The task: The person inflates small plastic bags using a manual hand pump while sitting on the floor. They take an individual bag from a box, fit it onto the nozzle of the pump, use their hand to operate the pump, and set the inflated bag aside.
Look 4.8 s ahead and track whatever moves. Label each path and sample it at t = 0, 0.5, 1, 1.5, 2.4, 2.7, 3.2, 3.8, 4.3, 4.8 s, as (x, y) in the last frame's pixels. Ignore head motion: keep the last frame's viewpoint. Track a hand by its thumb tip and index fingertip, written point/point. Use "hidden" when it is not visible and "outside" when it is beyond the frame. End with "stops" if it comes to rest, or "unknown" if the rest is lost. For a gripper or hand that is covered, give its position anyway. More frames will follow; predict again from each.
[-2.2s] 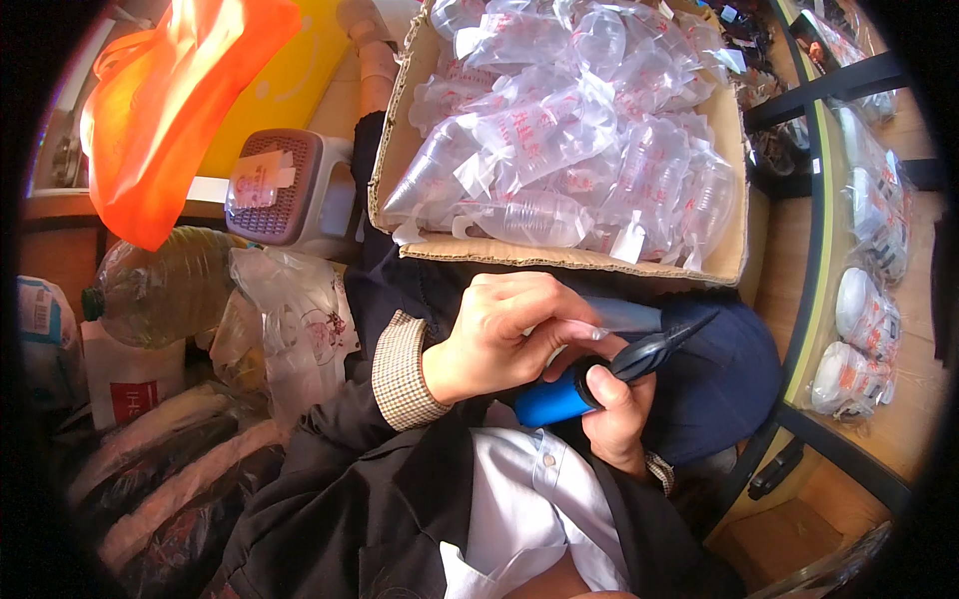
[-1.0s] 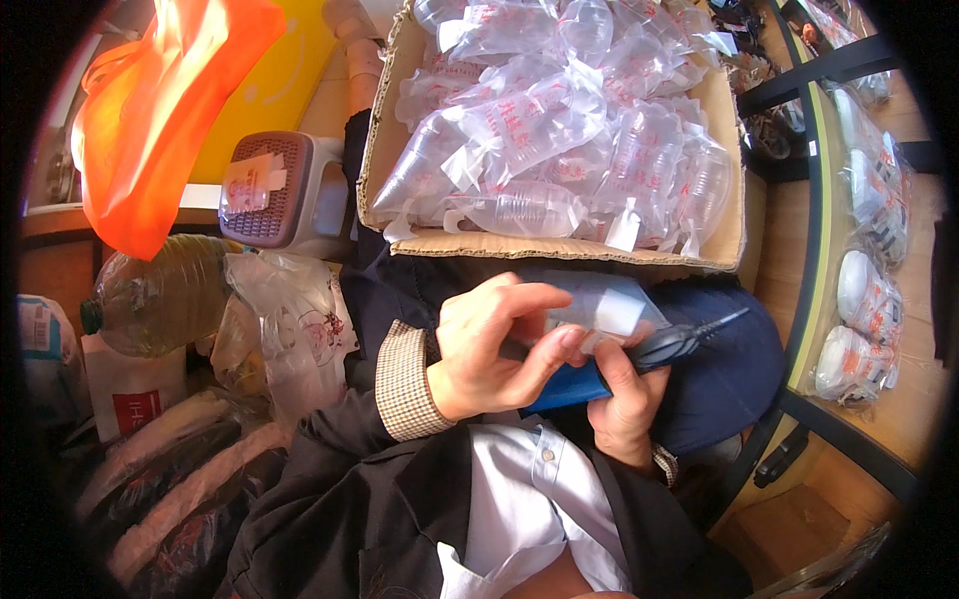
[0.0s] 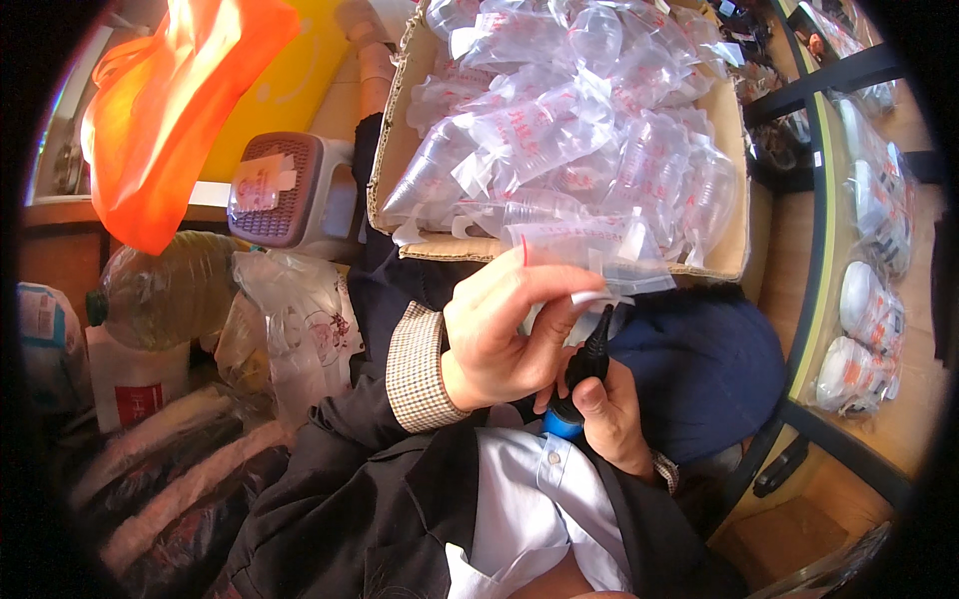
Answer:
blue and black hand pump: (581, 377) (569, 400) (578, 389) (520, 371) (542, 402) (533, 371) (562, 365) (560, 361) (559, 355) (585, 392)
clear inflatable bag with red print: (584, 258) (596, 220) (605, 270) (500, 187) (534, 182) (355, 54) (498, 61) stops
clear inflatable bag with red print: hidden hidden hidden hidden hidden hidden hidden (259, 186) (260, 183) (486, 239)
left hand: (571, 292)/(591, 277) (579, 356)/(600, 335) (606, 326)/(607, 328) (506, 285)/(525, 310) (533, 278)/(546, 310) (348, 125)/(394, 163) (438, 97)/(399, 16) (284, 178)/(265, 183) (263, 176)/(264, 184) (480, 296)/(467, 310)
right hand: (587, 391)/(551, 389) (596, 387)/(553, 373) (603, 387)/(590, 304) (702, 406)/(690, 312) (524, 413)/(530, 365) (522, 405)/(524, 377) (549, 396)/(546, 363) (549, 387)/(551, 353) (546, 379)/(550, 348) (554, 399)/(539, 388)

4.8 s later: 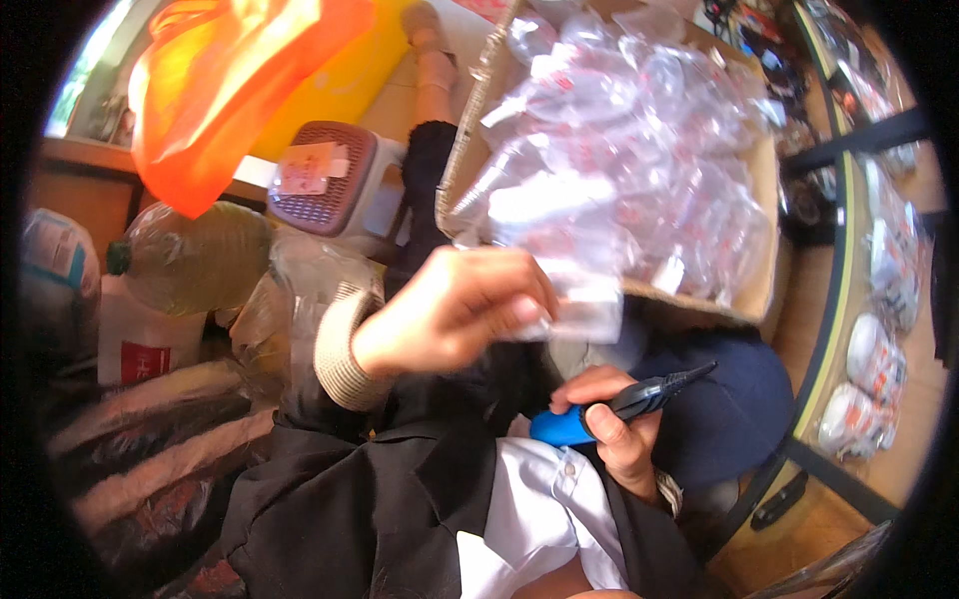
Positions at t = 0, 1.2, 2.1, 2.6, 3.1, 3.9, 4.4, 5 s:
blue and black hand pump: (617, 407) (642, 393) (600, 396) (594, 420) (577, 423) (574, 386) (561, 385) (579, 386)
clear inflatable bag with red print: (557, 255) (624, 344) (601, 291) (606, 278) (609, 258) (536, 155) (518, 135) (570, 94)
left hand: (545, 306)/(523, 318) (593, 361)/(586, 333) (611, 312)/(616, 304) (581, 368)/(637, 357) (619, 344)/(628, 361) (531, 242)/(557, 284) (503, 208)/(530, 269) (571, 158)/(597, 206)
right hand: (589, 411)/(574, 400) (622, 384)/(620, 366) (618, 403)/(579, 399) (628, 398)/(578, 392) (570, 395)/(577, 345) (578, 397)/(572, 354) (555, 415)/(548, 386) (561, 425)/(559, 382)

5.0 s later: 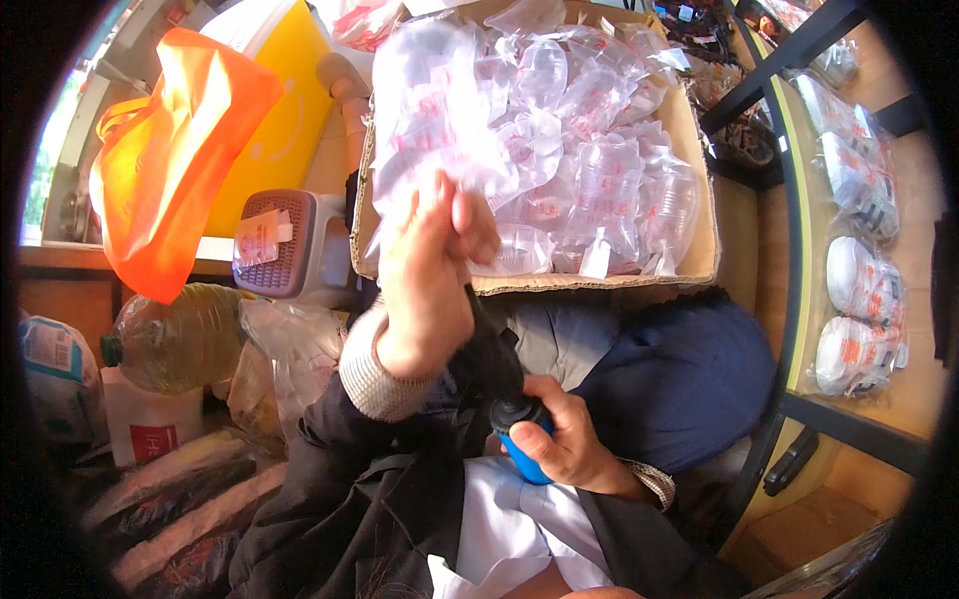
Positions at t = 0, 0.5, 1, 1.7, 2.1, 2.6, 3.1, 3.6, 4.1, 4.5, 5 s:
blue and black hand pump: (503, 392) (564, 408) (560, 404) (555, 390) (560, 402) (576, 402) (571, 396) (583, 394) (593, 388) (575, 396) (538, 406)
clear inflatable bag with red print: (432, 117) (613, 91) stops
clear inflatable bag with red print: hidden (257, 240) (257, 240) (259, 242) (265, 172) (565, 326) (562, 339) (560, 340) (567, 335) (536, 314) (491, 301)
left hand: (428, 180)/(461, 216) (586, 156)/(598, 180) (260, 217)/(263, 216) (261, 241)/(260, 244) (268, 198)/(274, 201) (549, 406)/(561, 317) (538, 358)/(538, 353) (553, 366)/(539, 362) (552, 389)/(547, 335) (518, 324)/(515, 319) (509, 326)/(536, 317)
right hand: (510, 432)/(508, 391) (564, 459)/(546, 396) (572, 448)/(547, 380) (566, 424)/(549, 368) (534, 409)/(535, 404) (551, 397)/(533, 360) (575, 391)/(532, 371) (551, 387)/(546, 379) (570, 390)/(566, 365) (533, 397)/(536, 386) (549, 405)/(517, 413)

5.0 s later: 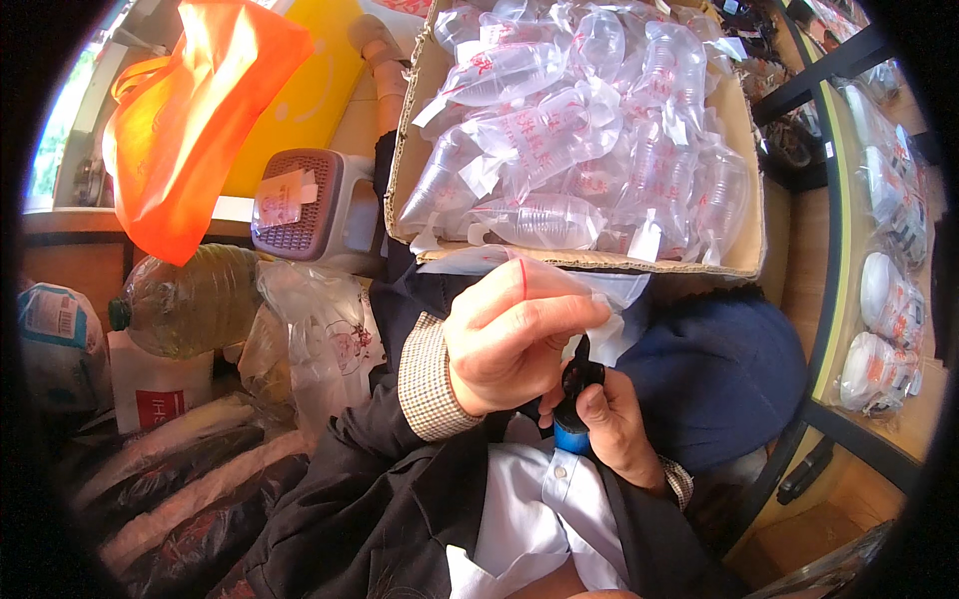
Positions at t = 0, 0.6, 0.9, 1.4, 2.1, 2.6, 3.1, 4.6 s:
blue and black hand pump: (577, 392) (574, 410) (572, 404) (555, 409) (528, 384) (502, 364) (507, 363) (633, 407)
clear inflatable bag with red print: (547, 277) (536, 255) (586, 207) (593, 233) (526, 277) (285, 92) (366, 97) (723, 95)
left hand: (558, 305)/(595, 298) (560, 356)/(595, 338) (539, 363)/(541, 336) (592, 315)/(607, 331) (449, 288)/(513, 274) (331, 165)/(374, 189) (365, 166)/(418, 209) (523, 168)/(539, 138)
right hand: (593, 393)/(551, 398) (599, 396)/(550, 394) (586, 391)/(555, 375) (550, 387)/(555, 333) (579, 410)/(578, 322) (510, 423)/(517, 381) (511, 417)/(520, 375) (611, 450)/(617, 384)

